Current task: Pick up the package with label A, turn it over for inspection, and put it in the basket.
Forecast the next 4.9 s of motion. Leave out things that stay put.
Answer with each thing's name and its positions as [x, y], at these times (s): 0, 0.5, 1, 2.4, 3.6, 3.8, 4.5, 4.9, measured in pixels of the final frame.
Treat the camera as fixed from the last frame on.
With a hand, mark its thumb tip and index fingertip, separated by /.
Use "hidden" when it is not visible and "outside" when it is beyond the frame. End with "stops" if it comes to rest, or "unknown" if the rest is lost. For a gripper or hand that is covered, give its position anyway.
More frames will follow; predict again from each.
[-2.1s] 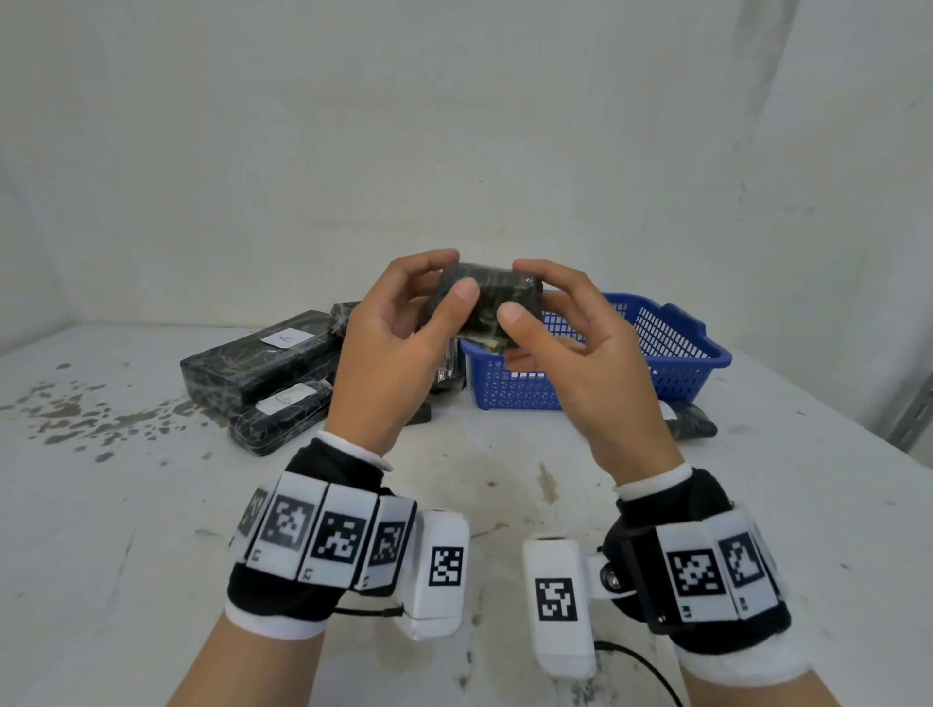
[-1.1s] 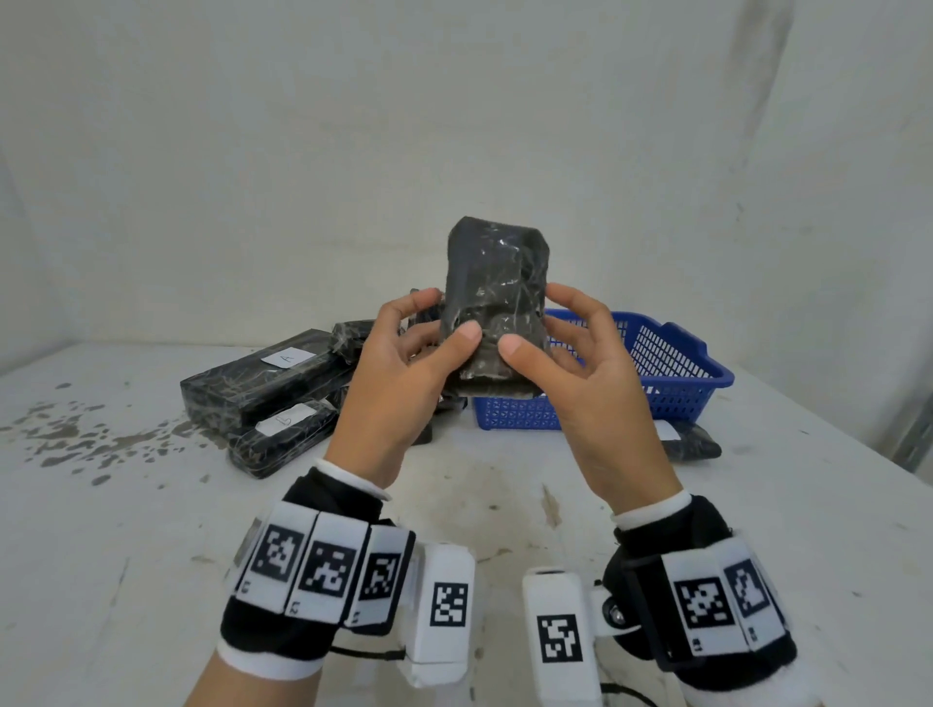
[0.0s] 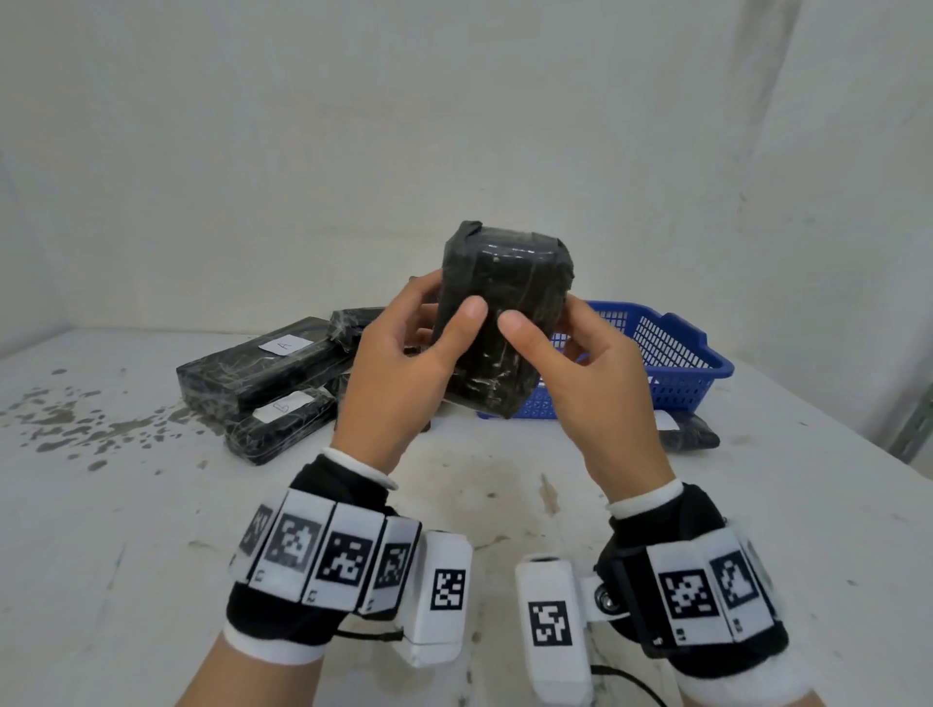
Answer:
small black wrapped package with yellow A label: [500, 316] [503, 324] [501, 313] [493, 303] [483, 353] [487, 358] [494, 321] [479, 305]
left hand: [482, 303]/[480, 271] [484, 297]/[479, 269] [484, 298]/[478, 265] [465, 312]/[447, 282] [470, 278]/[475, 286] [477, 289]/[481, 292] [435, 267]/[398, 270] [443, 284]/[416, 247]
right hand: [508, 307]/[513, 282] [514, 317]/[535, 267] [528, 300]/[530, 263] [507, 329]/[561, 249] [499, 325]/[522, 269] [498, 320]/[524, 262] [554, 305]/[596, 246] [523, 325]/[553, 256]

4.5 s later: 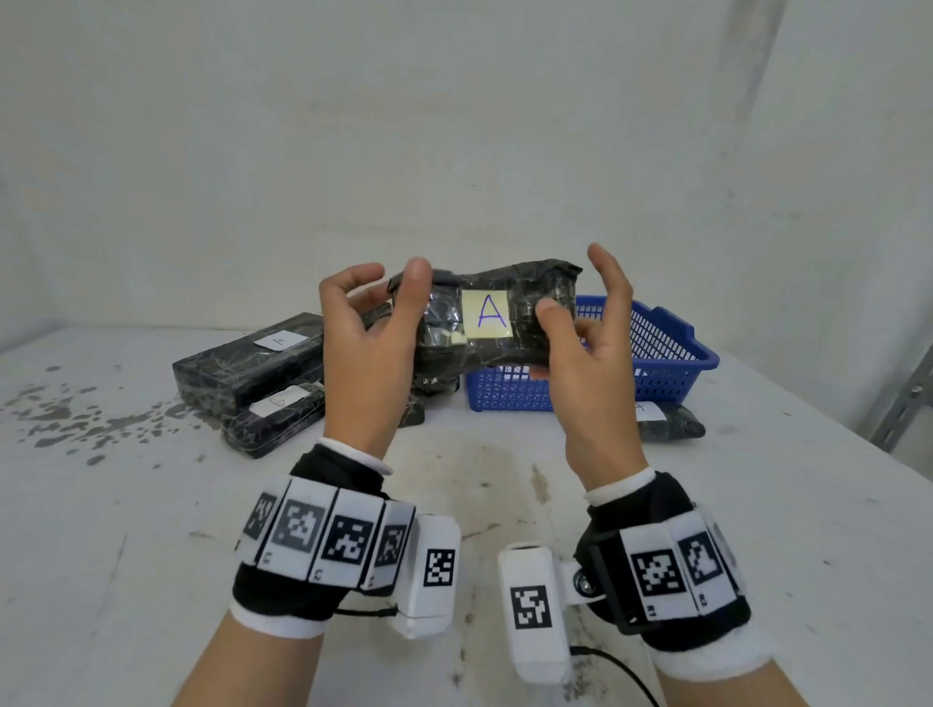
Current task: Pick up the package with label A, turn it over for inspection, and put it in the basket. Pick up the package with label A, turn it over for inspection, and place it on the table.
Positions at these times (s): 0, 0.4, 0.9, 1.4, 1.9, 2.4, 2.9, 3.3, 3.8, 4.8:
small black wrapped package with yellow A label: [484, 315] [470, 300] [465, 302] [467, 320] [462, 323] [445, 317] [560, 278] [562, 328] [517, 352] [513, 356]
flat square black package with white A label: [411, 415] [411, 415] [411, 415] [411, 415] [411, 415] [411, 415] [411, 415] [411, 415] [411, 415] [385, 384]
left hand: [426, 263]/[391, 266] [435, 279]/[408, 243] [458, 296]/[401, 257] [443, 281]/[419, 268] [428, 280]/[406, 268] [410, 258]/[398, 268] [435, 318]/[411, 304] [461, 325]/[461, 304] [472, 344]/[480, 341] [386, 433]/[360, 353]
right hand: [542, 298]/[582, 242] [512, 319]/[541, 251] [503, 323]/[534, 254] [511, 306]/[520, 264] [527, 305]/[513, 284] [499, 343]/[519, 253] [593, 295]/[617, 257] [589, 325]/[603, 302] [551, 351]/[546, 343] [575, 319]/[564, 311]

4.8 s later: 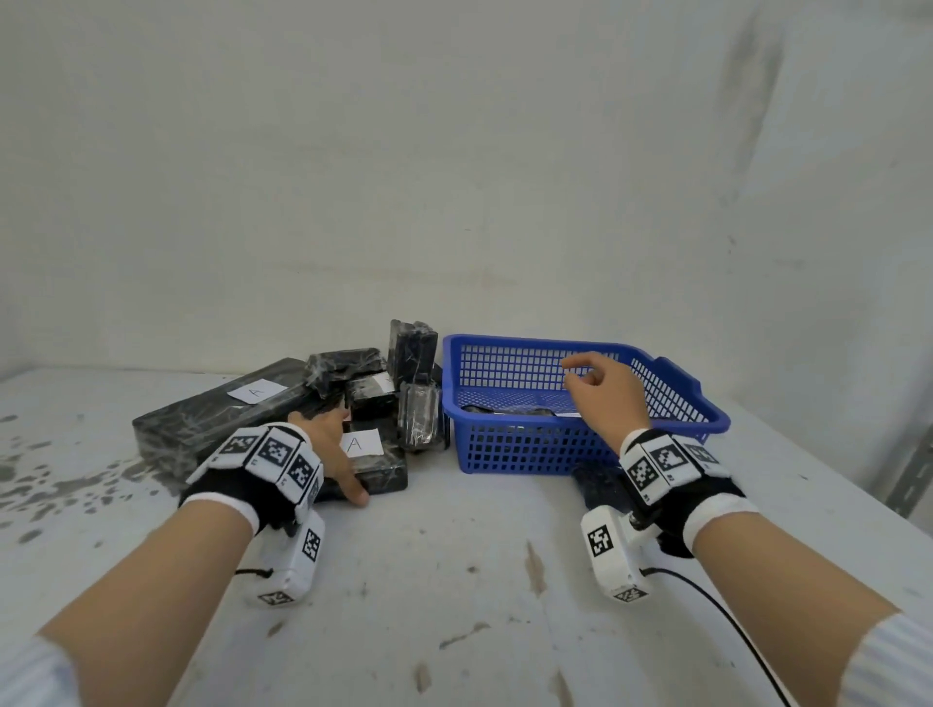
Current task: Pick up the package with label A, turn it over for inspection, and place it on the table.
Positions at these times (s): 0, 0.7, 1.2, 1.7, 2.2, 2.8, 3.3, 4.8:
flat square black package with white A label: [360, 455] [395, 411] [476, 453] [487, 464] [485, 476] [487, 482] [503, 501] [482, 569]
left hand: [365, 500]/[341, 406] [422, 450]/[375, 329] [448, 427]/[412, 358] [458, 456]/[404, 349] [467, 440]/[404, 349] [447, 428]/[407, 332] [470, 435]/[417, 339] [428, 384]/[400, 338]
right hand: [574, 375]/[561, 365] [477, 376]/[461, 376] [532, 435]/[537, 367] [533, 453]/[554, 363] [505, 449]/[550, 364] [536, 425]/[556, 360] [510, 444]/[573, 357] [538, 409]/[588, 327]

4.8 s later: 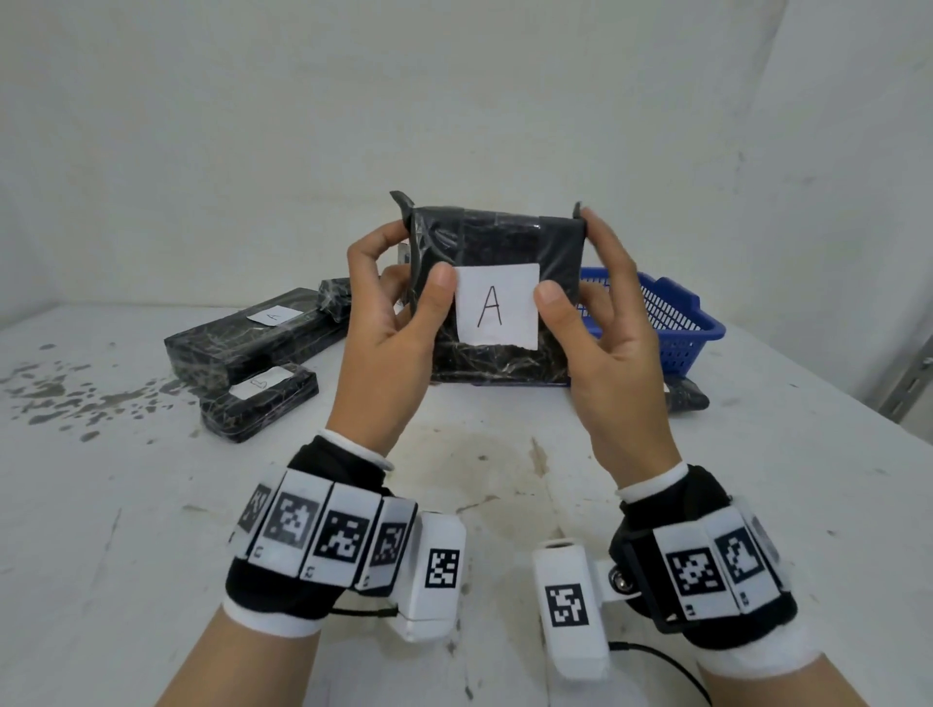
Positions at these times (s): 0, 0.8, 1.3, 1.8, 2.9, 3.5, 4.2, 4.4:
flat square black package with white A label: [496, 296] [495, 300] [496, 274] [501, 289] [509, 258] [497, 266] [503, 281] [502, 288]
left hand: [441, 265]/[413, 228] [471, 263]/[420, 226] [472, 257]/[423, 208] [437, 255]/[468, 247] [463, 296]/[442, 240] [459, 279]/[465, 264] [475, 285]/[461, 262] [454, 270]/[465, 272]
right hand: [540, 288]/[587, 210] [547, 268]/[587, 241] [528, 276]/[560, 239] [567, 274]/[551, 263] [547, 294]/[587, 222] [531, 304]/[581, 227] [519, 303]/[582, 247] [532, 289]/[579, 236]

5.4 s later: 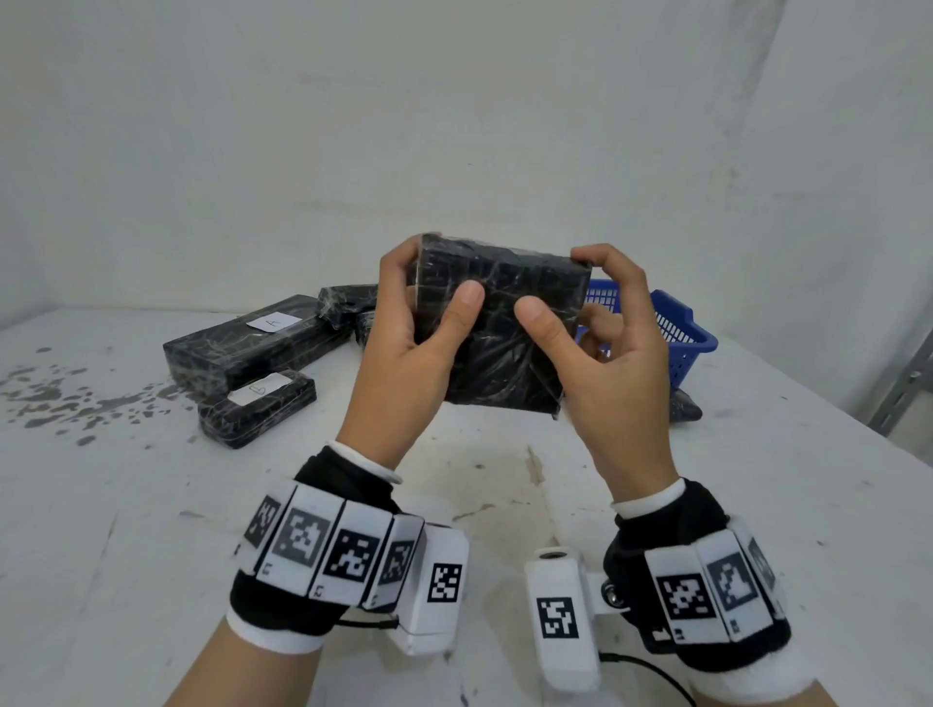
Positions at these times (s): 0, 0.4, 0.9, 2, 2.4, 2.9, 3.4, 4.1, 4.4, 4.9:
flat square black package with white A label: [496, 322] [490, 310] [493, 300] [520, 278] [516, 282] [494, 289] [497, 311] [497, 344] [513, 345] [477, 324]
left hand: [475, 286]/[449, 238] [482, 283]/[441, 233] [433, 262]/[463, 252] [459, 296]/[433, 248] [496, 312]/[464, 255] [451, 276]/[454, 253] [478, 280]/[467, 275] [455, 265]/[477, 287] [476, 273]/[470, 275] [447, 271]/[413, 252]
right hand: [523, 302]/[568, 254] [530, 297]/[574, 252] [559, 292]/[546, 277] [536, 307]/[584, 245] [518, 322]/[590, 243] [538, 305]/[566, 258] [518, 322]/[571, 285] [552, 294]/[553, 278] [550, 307]/[576, 304] [531, 300]/[527, 294]

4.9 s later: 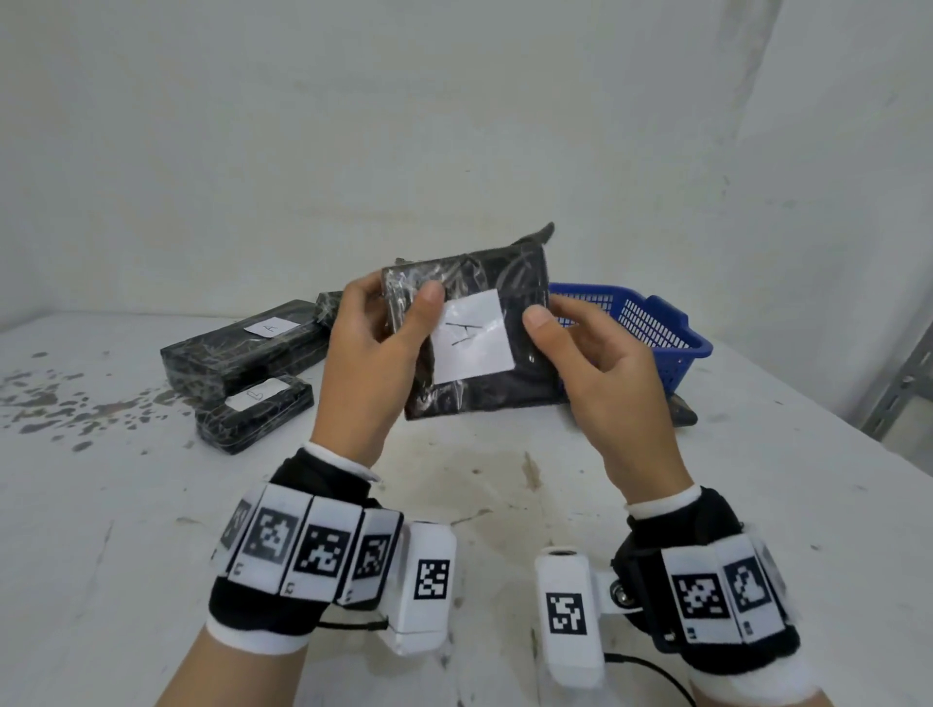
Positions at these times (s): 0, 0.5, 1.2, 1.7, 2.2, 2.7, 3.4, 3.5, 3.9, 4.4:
flat square black package with white A label: [474, 331] [494, 322] [494, 322] [491, 317] [496, 285] [514, 292] [497, 301] [493, 303] [508, 316] [488, 325]
left hand: [444, 278]/[411, 259] [453, 278]/[454, 258] [482, 298]/[452, 277] [449, 306]/[447, 287] [461, 311]/[428, 253] [467, 301]/[444, 238] [459, 296]/[434, 248] [453, 300]/[431, 247] [469, 309]/[442, 259] [451, 298]/[436, 262]
right hand: [527, 307]/[523, 301] [554, 303]/[547, 282] [532, 321]/[527, 308] [529, 320]/[548, 276] [538, 326]/[569, 265] [511, 329]/[572, 262] [543, 310]/[564, 277] [536, 317]/[560, 272] [509, 330]/[560, 277] [540, 309]/[547, 280]

